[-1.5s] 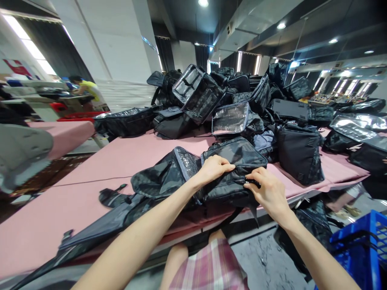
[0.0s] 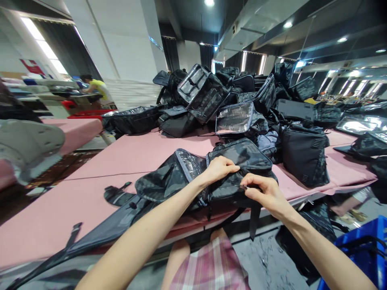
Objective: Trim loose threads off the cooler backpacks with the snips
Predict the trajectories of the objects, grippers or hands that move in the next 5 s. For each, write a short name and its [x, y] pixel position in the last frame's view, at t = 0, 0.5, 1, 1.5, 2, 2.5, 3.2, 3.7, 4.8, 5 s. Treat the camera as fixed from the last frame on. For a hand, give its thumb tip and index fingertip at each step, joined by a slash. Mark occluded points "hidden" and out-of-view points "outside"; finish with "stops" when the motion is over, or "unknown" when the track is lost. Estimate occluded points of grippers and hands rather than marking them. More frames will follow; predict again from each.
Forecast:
thread snips: [247, 187] [255, 185] [252, 182] [254, 184] [252, 184] [254, 184] [248, 195] [245, 191] [250, 189] [246, 189]
right hand: [244, 186]/[242, 186] [251, 184]/[248, 181] [249, 183]/[245, 180] [249, 184]/[246, 181] [250, 185]/[246, 182] [250, 184]/[247, 182] [246, 192]/[240, 192] [252, 184]/[242, 184] [255, 189]/[255, 187] [253, 189]/[253, 187]

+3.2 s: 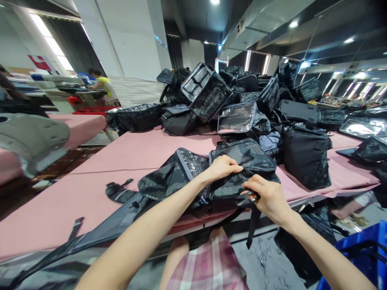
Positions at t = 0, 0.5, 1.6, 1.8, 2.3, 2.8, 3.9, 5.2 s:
camouflage cooler backpack: [215, 176] [213, 177] [214, 177] [213, 177] [214, 177] [213, 177] [195, 227] [179, 229]
thread snips: [249, 194] [246, 190] [251, 188] [247, 188] [246, 187] [250, 189] [236, 203] [237, 170]
left hand: [244, 169]/[233, 174] [244, 169]/[233, 176] [243, 171]/[233, 176] [243, 171]/[233, 176] [243, 171]/[234, 177] [243, 171]/[232, 177] [196, 244]/[195, 219] [194, 257]/[200, 259]
right hand: [247, 192]/[241, 191] [253, 183]/[244, 183] [256, 189]/[256, 187] [254, 189]/[254, 187] [254, 189]/[254, 189] [254, 188]/[253, 189] [226, 206]/[223, 193] [204, 212]/[205, 212]

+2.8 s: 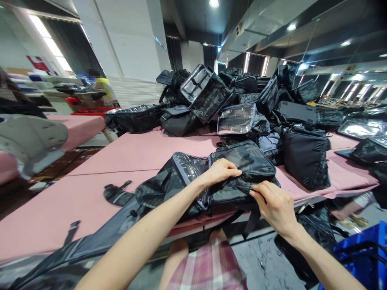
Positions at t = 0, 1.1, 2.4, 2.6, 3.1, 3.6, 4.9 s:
camouflage cooler backpack: [213, 179] [194, 229] [178, 232] [181, 225] [173, 218] [174, 217] [166, 222]
thread snips: [250, 190] [235, 204] [237, 172] [237, 166] [203, 205] hidden hidden
left hand: [242, 172]/[232, 178] [196, 247]/[194, 221] [194, 261]/[200, 263] [161, 215]/[158, 218] [154, 205]/[145, 206] [157, 202]/[148, 204] [159, 202]/[152, 204]
right hand: [254, 190]/[253, 190] [226, 207]/[222, 194] [203, 214]/[204, 214] [235, 175]/[233, 170] [196, 214]/[197, 200] [199, 208]/[194, 209] [194, 218]/[194, 219]

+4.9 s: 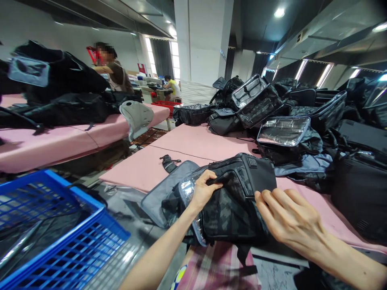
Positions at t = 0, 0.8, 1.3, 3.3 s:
camouflage cooler backpack: [224, 200] [224, 199] [223, 200] [231, 214]
right hand: [266, 202]/[261, 203] [265, 201]/[262, 204] [264, 204]/[261, 210] [288, 225]/[287, 223]

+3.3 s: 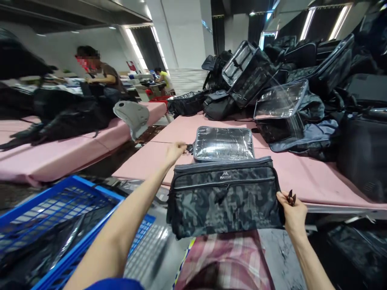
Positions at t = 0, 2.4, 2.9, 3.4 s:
right hand: [277, 192]/[279, 191] outside outside outside

